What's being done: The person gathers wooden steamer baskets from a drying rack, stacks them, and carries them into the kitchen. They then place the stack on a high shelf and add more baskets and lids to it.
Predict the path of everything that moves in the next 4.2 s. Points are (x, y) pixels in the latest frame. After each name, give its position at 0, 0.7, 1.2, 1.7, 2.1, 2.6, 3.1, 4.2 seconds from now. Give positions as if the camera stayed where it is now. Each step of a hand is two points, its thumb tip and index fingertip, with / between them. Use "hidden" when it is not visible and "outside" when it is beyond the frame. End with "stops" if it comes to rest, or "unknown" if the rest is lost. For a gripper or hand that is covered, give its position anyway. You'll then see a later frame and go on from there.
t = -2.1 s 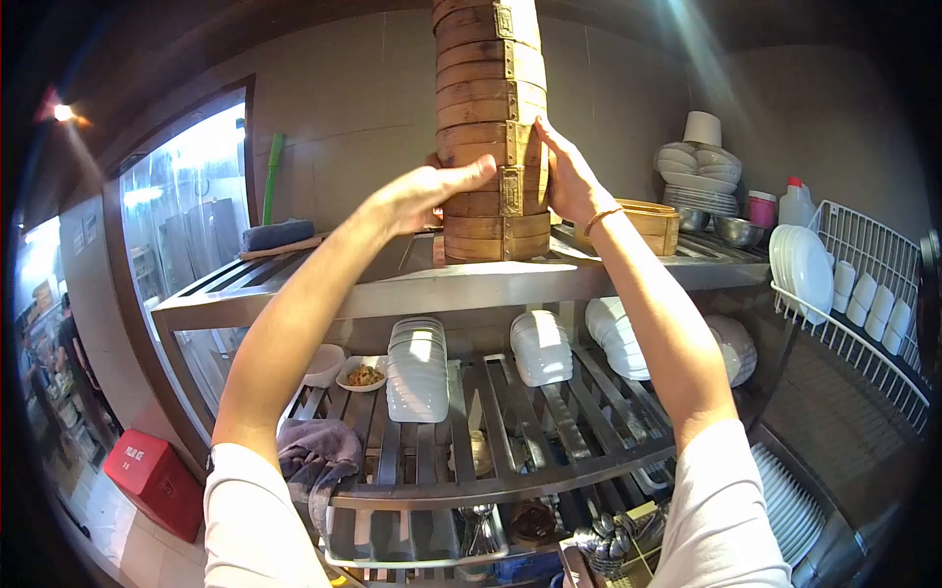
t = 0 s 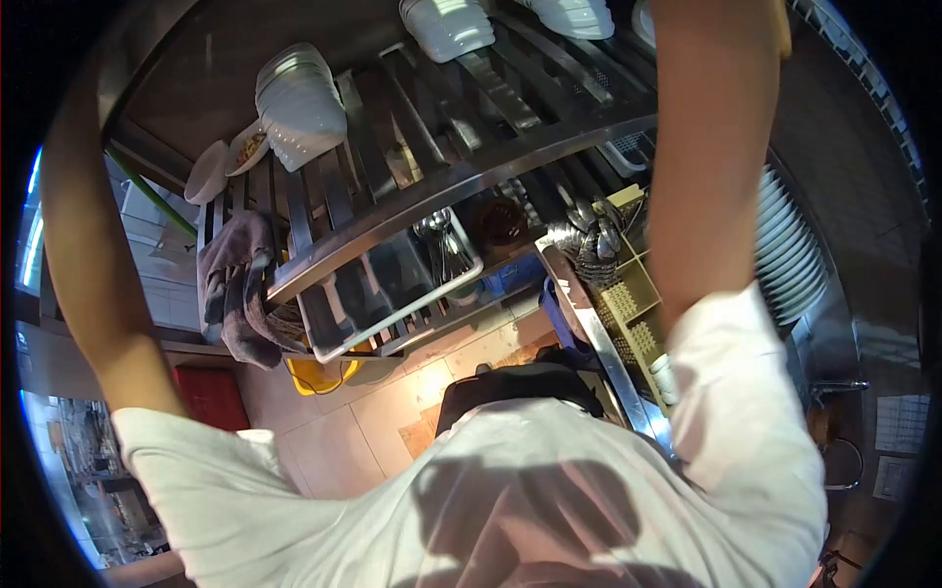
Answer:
round bamboo steamer basket: (500, 223) (505, 230) (458, 27) hidden hidden hidden hidden hidden

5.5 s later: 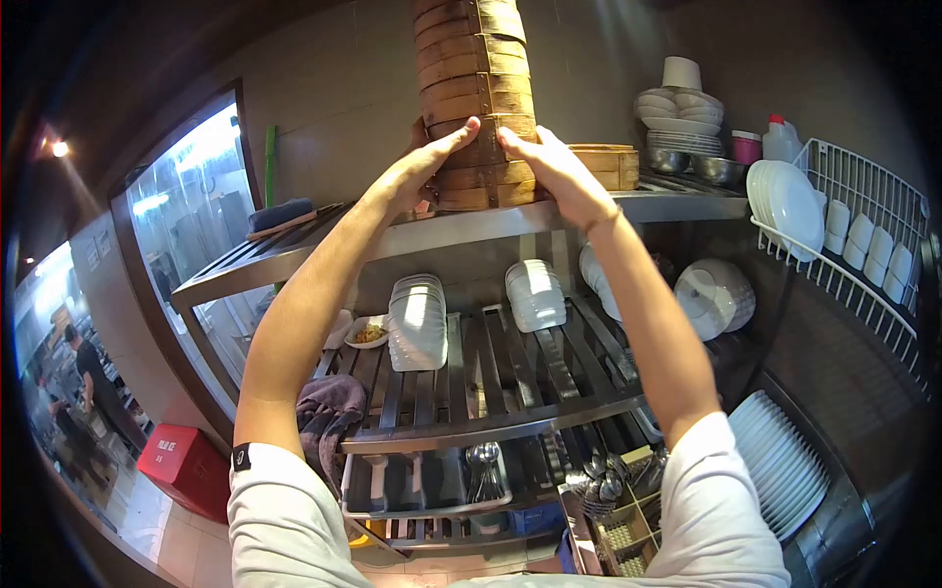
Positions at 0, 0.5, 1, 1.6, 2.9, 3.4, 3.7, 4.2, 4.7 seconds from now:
tall stack of bamboo steamers: (475, 91) (483, 60) (516, 41) (254, 422) (83, 448) (115, 431) (104, 415) (83, 418) (72, 421)
round bamboo steamer basket: hidden hidden hidden hidden (63, 416) (106, 414) (97, 408) (78, 410) (64, 410)
left hand: (478, 119)/(462, 133) (482, 117)/(448, 121) outside unknown
right hand: (507, 135)/(515, 128) (547, 161)/(517, 157) (614, 193)/(585, 168) (417, 580)/(392, 556) (124, 471)/(121, 482) (140, 448)/(142, 456) (125, 431)/(124, 440) (99, 436)/(97, 446) (89, 436)/(88, 444)

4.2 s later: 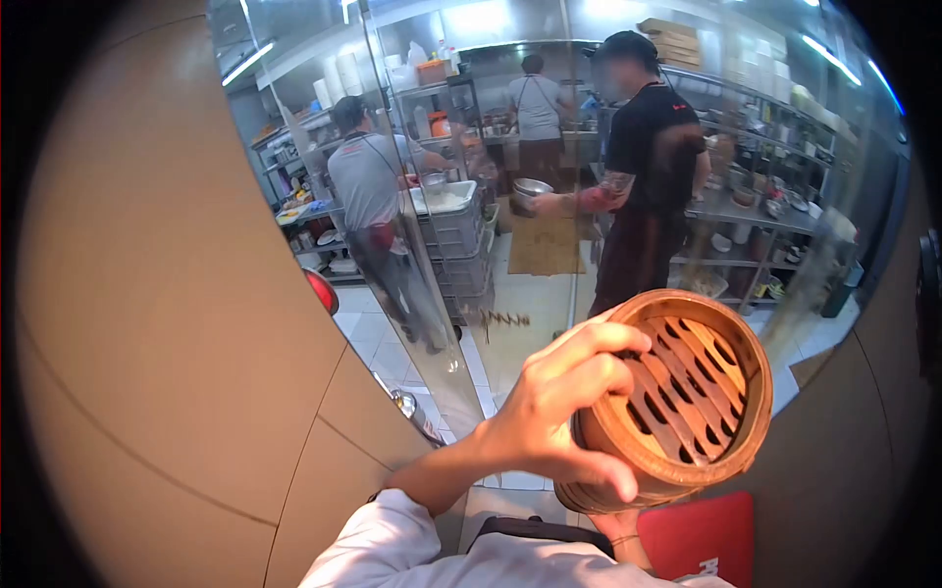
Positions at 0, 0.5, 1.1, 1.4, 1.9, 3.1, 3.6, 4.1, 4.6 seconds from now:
tall stack of bamboo steamers: (662, 419) (588, 247) (395, 251) (349, 257) (291, 235) (263, 200) (261, 207) (269, 206) (272, 198)
round bamboo steamer basket: (680, 388) (585, 203) (355, 244) (306, 250) (261, 225) (257, 197) (252, 197) (268, 194) (275, 188)
left hand: (623, 503)/(626, 382) (553, 190)/(545, 178) (362, 203)/(374, 207) (310, 215)/(316, 215) (267, 199)/(264, 198) (247, 198)/(250, 197) (245, 192)/(248, 194) (256, 189)/(257, 191) (261, 186)/(262, 186)
right hand: (646, 467)/(607, 455) (610, 315)/(584, 319) (455, 280)/(440, 292) (396, 277)/(386, 290) (329, 259)/(319, 271) unknown

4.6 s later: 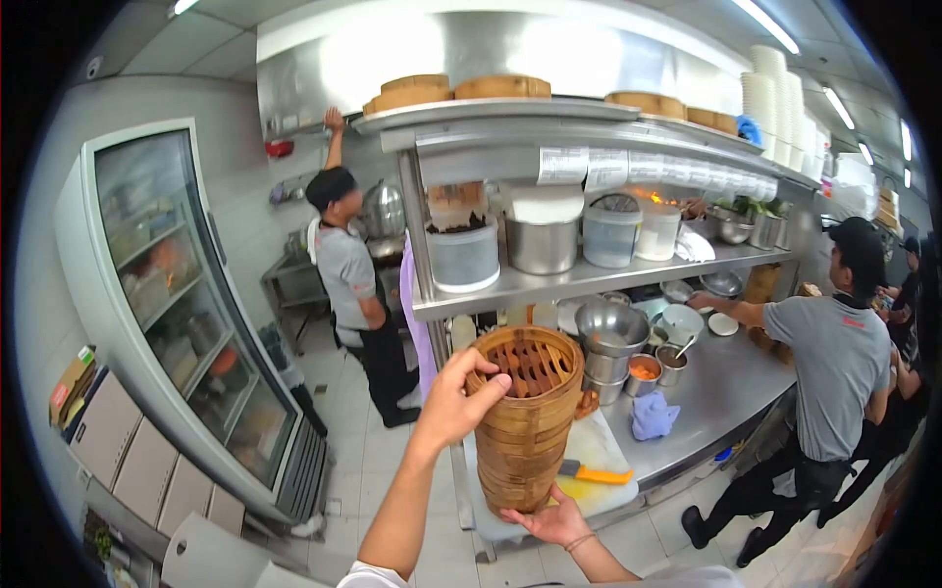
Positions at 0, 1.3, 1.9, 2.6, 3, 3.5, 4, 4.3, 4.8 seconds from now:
tall stack of bamboo steamers: (524, 426) (527, 378) (572, 27) (592, 26) (581, 39) (579, 42) stops
round bamboo steamer basket: (524, 367) (527, 313) (578, 101) outside outside outside outside outside outside
short stack of bamboo steamers: (517, 488) (516, 439) stops
round bamboo steamer basket: (502, 90) (502, 90) (502, 90) (502, 90) (502, 90) (502, 90) (523, 92) stops
left hand: (508, 377)/(491, 370) (492, 403)/(471, 351) outside outside/(586, 6) outside/(575, 22) (592, 9)/(557, 31) (539, 86)/(521, 80) (541, 52)/(525, 29) (587, 5)/outside
right hand: (555, 477)/(518, 485) (565, 408)/(600, 348) outside outside (627, 15)/(603, 18) (621, 25)/(608, 28) (621, 25)/(605, 27) (623, 24)/(606, 28) (614, 7)/(616, 1)

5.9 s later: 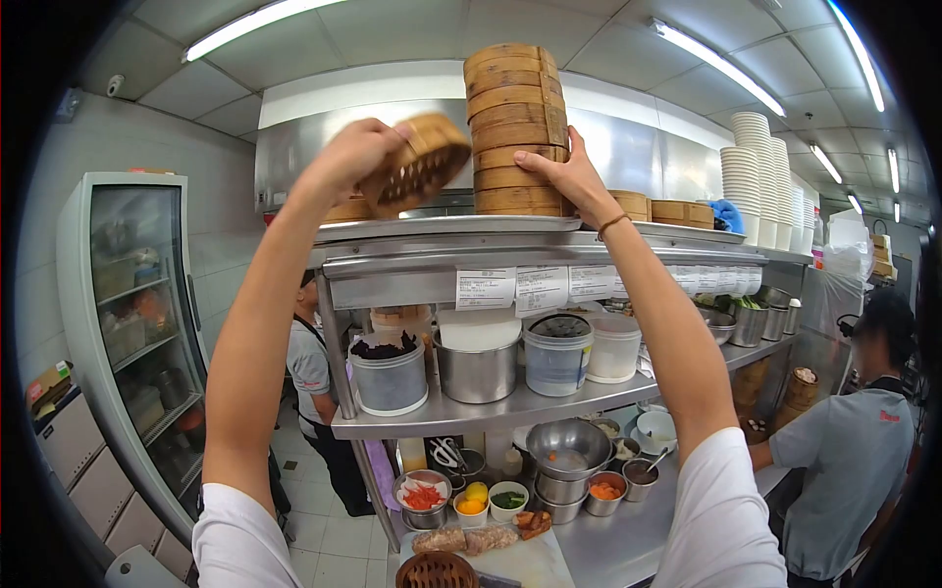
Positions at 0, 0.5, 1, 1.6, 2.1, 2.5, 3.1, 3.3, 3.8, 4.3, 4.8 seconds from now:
tall stack of bamboo steamers: (518, 135) (513, 137) (512, 146) (512, 146) (512, 146) (512, 146) (513, 142) (506, 138) (502, 134) (503, 141) (496, 144)
round bamboo steamer basket: (511, 66) (517, 64) (562, 155) (539, 47) (502, 64) (503, 60) (508, 64) (509, 65) (505, 67) (505, 82) (498, 89)
round bamboo steamer basket: (415, 162) (443, 93) (438, 112) (437, 115) (406, 114) (373, 92) (281, 116) (276, 135) (256, 150) (275, 156) (295, 159)
left hand: (412, 120)/(402, 138) (437, 62)/(428, 84) (429, 87)/(428, 105) (425, 96)/(424, 112) (391, 101)/(394, 116) (355, 78)/(357, 86) (259, 106)/(267, 106) (246, 125)/(256, 125) (223, 142)/(235, 141) (251, 150)/(259, 149) (283, 154)/(284, 147)
right hand: (521, 154)/(570, 129) (505, 157)/(558, 127) (569, 132)/(567, 143) (557, 32)/(555, 33) (506, 40)/(499, 45) (510, 36)/(502, 40) (466, 84)/(524, 32) (466, 97)/(526, 41) (465, 110)/(518, 49) (481, 190)/(552, 116) (482, 195)/(526, 182)

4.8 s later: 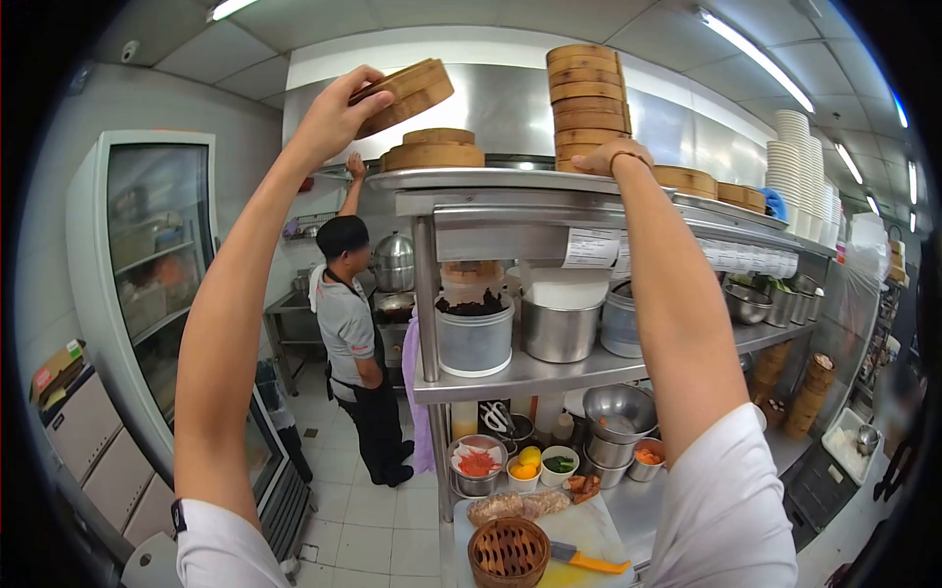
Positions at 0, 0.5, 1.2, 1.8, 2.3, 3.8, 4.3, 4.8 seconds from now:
round bamboo steamer basket: (402, 97) (424, 123) (431, 124) (475, 118) (513, 114) (520, 118) stops
wide bamboo steamer basket: (433, 159) (433, 159) (426, 159) (472, 140) (506, 150) (519, 151) stops
pair of stacked bamboo steamers: (439, 138) (439, 138) (439, 138) (439, 138) (439, 138) (456, 67) (510, 69) (519, 69)
left hand: (394, 89)/(389, 83) (387, 112)/(398, 108) (409, 91)/(406, 107) (442, 119)/(429, 113) (403, 101)/(398, 101) (431, 38)/(429, 35) (509, 46)/(476, 46) (515, 47)/(483, 54)
right hand: (577, 159)/(614, 151) (585, 163)/(604, 162) (587, 167)/(600, 153) (495, 115)/(517, 126) (498, 126)/(561, 96) (451, 58)/(462, 35) (538, 84)/(553, 62) (557, 96)/(580, 74)

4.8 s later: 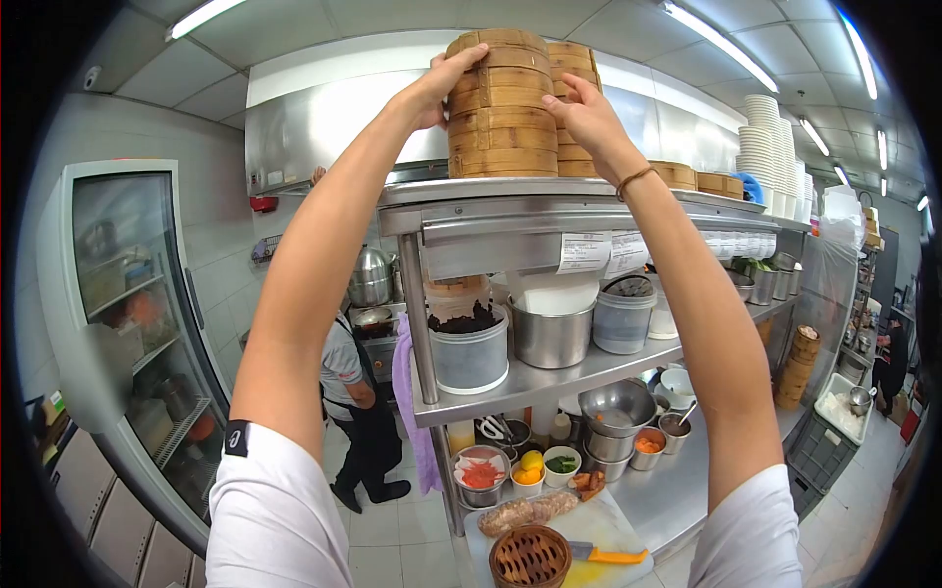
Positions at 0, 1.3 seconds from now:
round bamboo steamer basket: (502, 123) (515, 104)
wide bamboo steamer basket: (502, 157) (521, 138)
left hand: (497, 48)/(457, 57) (542, 152)/(452, 92)
right hand: (543, 98)/(562, 74) (547, 162)/(576, 173)

